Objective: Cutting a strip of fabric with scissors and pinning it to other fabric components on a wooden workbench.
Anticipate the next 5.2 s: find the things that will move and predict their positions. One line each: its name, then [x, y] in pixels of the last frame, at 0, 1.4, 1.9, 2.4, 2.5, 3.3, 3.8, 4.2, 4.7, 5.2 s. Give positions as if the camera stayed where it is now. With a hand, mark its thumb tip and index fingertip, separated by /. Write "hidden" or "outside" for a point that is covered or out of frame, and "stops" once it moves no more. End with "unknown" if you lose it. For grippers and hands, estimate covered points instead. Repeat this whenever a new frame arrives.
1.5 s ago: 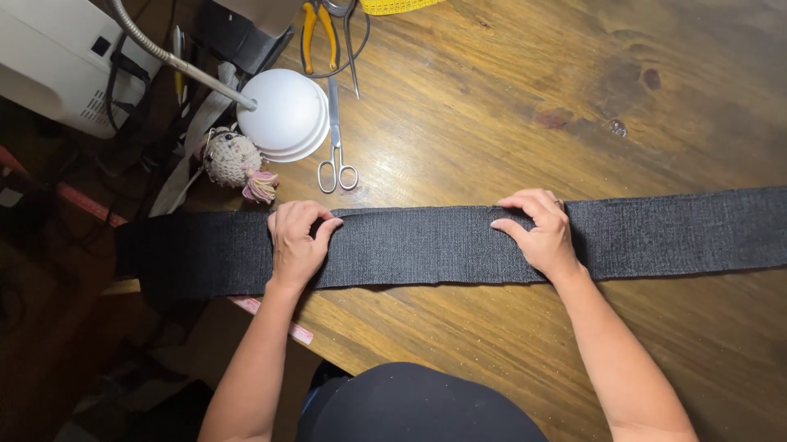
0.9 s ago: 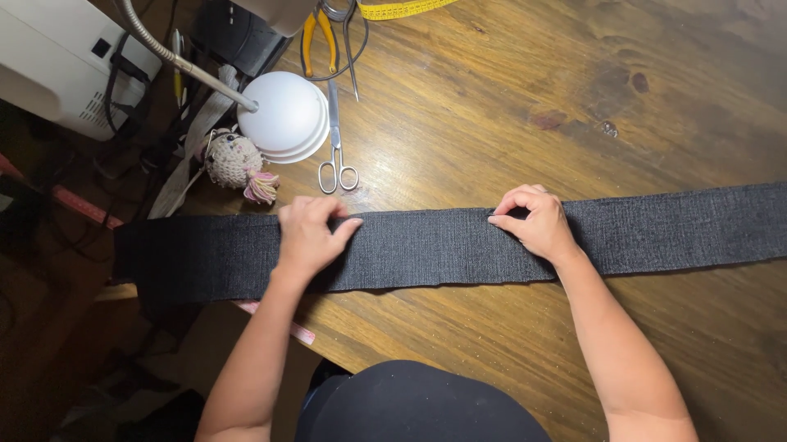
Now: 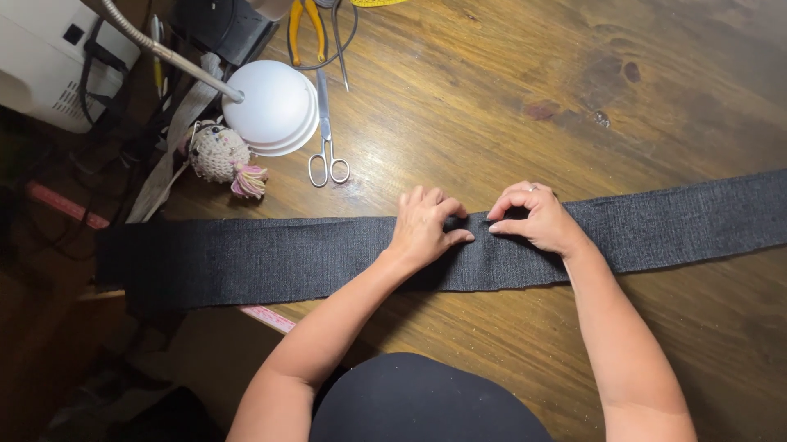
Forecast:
long dark fabric strip with grey backing: [482, 253] [492, 256] [494, 256] [518, 254] [523, 252] [530, 243] stops
left hand: [468, 239]/[461, 218] [476, 227]/[464, 222] [474, 224]/[464, 218] [519, 272]/[519, 225] [520, 277]/[518, 227] [533, 287]/[526, 218] [528, 288]/[525, 220] stops
right hand: [489, 231]/[491, 218] [519, 231]/[517, 223] [515, 230]/[515, 224] [509, 223]/[515, 213] [520, 226]/[538, 208] outside outside outside outside outside

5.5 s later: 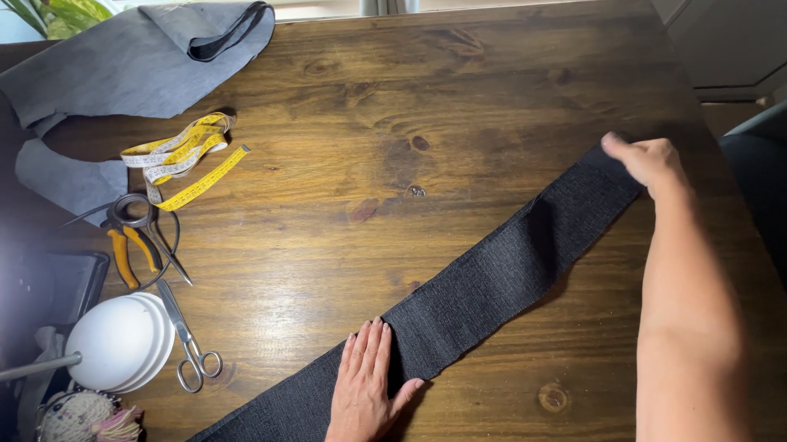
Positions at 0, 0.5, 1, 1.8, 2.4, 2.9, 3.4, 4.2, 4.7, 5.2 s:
long dark fabric strip with grey backing: [418, 334] [420, 332] [423, 329] [424, 330] [426, 327] [448, 310] [450, 307] [465, 226] [429, 255] [386, 314]
left hand: [422, 381]/[387, 329] [423, 380]/[387, 327] [423, 378]/[388, 326] [425, 380]/[389, 326] [425, 380]/[388, 325] [435, 400]/[414, 331] [440, 400]/[421, 331] [508, 265]/[470, 215] [355, 411]/[324, 364] outside
right hand: [609, 142]/[620, 155] [632, 137]/[641, 146] [624, 142]/[638, 145] [608, 142]/[636, 136] [613, 143]/[628, 135] [614, 140]/[625, 130] [596, 132]/[627, 120] [500, 165]/[542, 120] [457, 192]/[482, 162] [360, 353]/[377, 296]

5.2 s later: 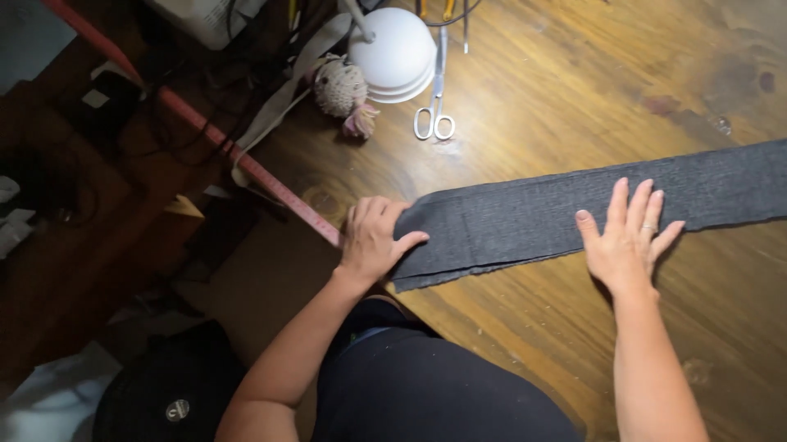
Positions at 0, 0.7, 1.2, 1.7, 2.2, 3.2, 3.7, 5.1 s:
long dark fabric strip with grey backing: [689, 192] [645, 188] [641, 185] [665, 191] [701, 202] [750, 311] outside outside
left hand: [426, 239]/[406, 206] [407, 213]/[393, 199] [421, 250]/[402, 245] [399, 231]/[389, 221] [401, 268]/[406, 261] [421, 268]/[424, 261] [467, 172]/[463, 175] unknown
right hand: [581, 211]/[625, 181] [570, 205]/[615, 183] [570, 206]/[614, 182] [571, 222]/[610, 193] [544, 229]/[597, 203] [626, 342]/[633, 340] [683, 305]/[725, 306] outside

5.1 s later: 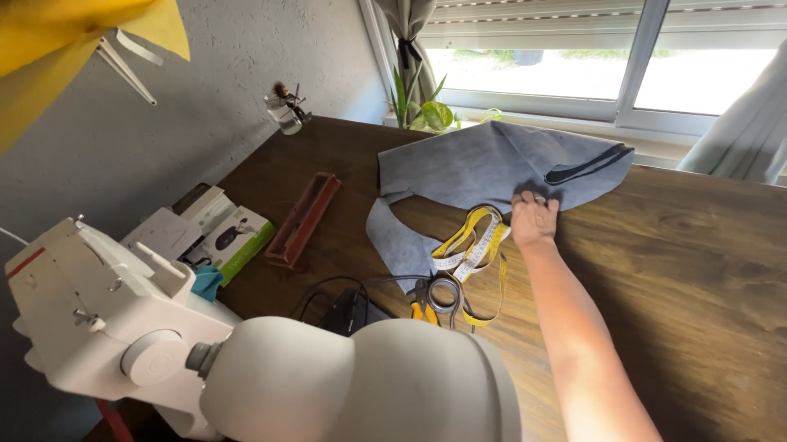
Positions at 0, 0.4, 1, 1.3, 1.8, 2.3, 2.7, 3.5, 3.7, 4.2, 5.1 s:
large rounded dark fabric panel: [498, 163] [615, 199] outside outside outside outside outside outside outside outside outside
folded dark fabric panel with grey backing: hidden hidden hidden outside outside outside outside [656, 398] [550, 342] outside outside
right hand: [518, 213]/[516, 204] [647, 232]/[651, 231] outside outside outside outside unknown

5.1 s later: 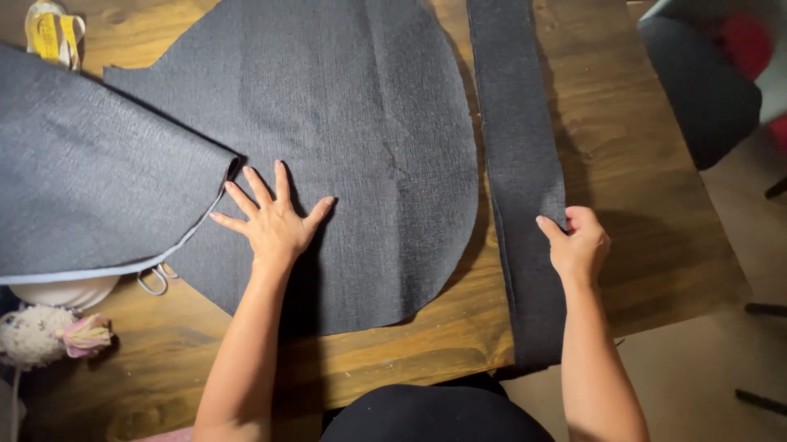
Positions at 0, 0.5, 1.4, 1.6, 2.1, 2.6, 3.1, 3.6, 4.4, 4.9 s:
long dark fabric strip with grey backing: [521, 153] [515, 147] [354, 167] [354, 181] [386, 174] [440, 174] [449, 171] [446, 171] [436, 168] [394, 217]
large rounded dark fabric panel: [332, 153] [312, 169] stops
left hand: [332, 198]/[278, 165] [514, 256]/[496, 208] [320, 227]/[320, 193] [331, 246]/[334, 228] [385, 257]/[374, 221] [446, 272]/[430, 226] [456, 271]/[439, 225] [451, 275]/[436, 228] [453, 287]/[461, 201] [402, 163]/[420, 194]
right hand: [541, 220]/[567, 212] [540, 229]/[555, 185] [508, 276]/[530, 231] [512, 250]/[527, 216] [417, 128]/[430, 113] [468, 139]/[480, 115] [478, 133]/[482, 112] [474, 135]/[479, 114] [470, 129]/[477, 108] [276, 219]/[268, 210]

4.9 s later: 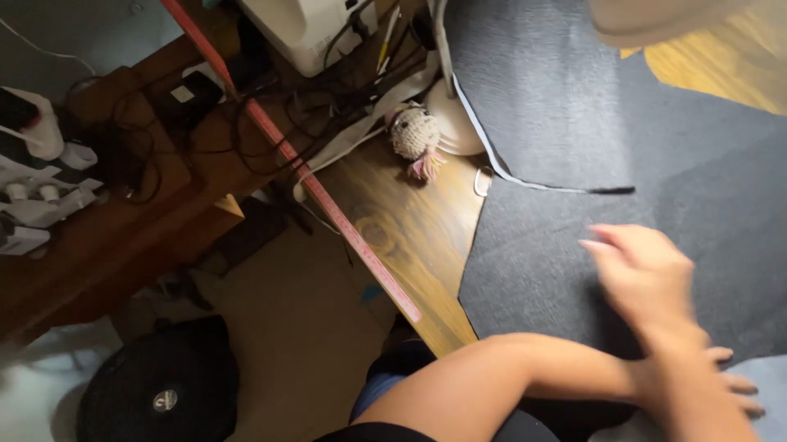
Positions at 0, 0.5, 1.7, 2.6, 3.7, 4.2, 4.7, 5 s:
long dark fabric strip with grey backing: [756, 399] hidden [776, 391] [769, 389] [759, 383] outside outside outside
large rounded dark fabric panel: [676, 227] [676, 227] [676, 227] [676, 227] [676, 227] [676, 227] [705, 216] [695, 229]
folded dark fabric panel with grey backing: [547, 98] [547, 98] [547, 98] [547, 98] [547, 98] [547, 98] [547, 98] [570, 79]
small sewing pin: hidden [433, 124] [779, 431] [785, 430] [765, 412] hidden hidden hidden
right hand: [599, 247]/[602, 235] [443, 132]/[442, 126] outside outside [769, 422]/[770, 420] [747, 420]/[777, 406] outside [689, 432]/[715, 418]

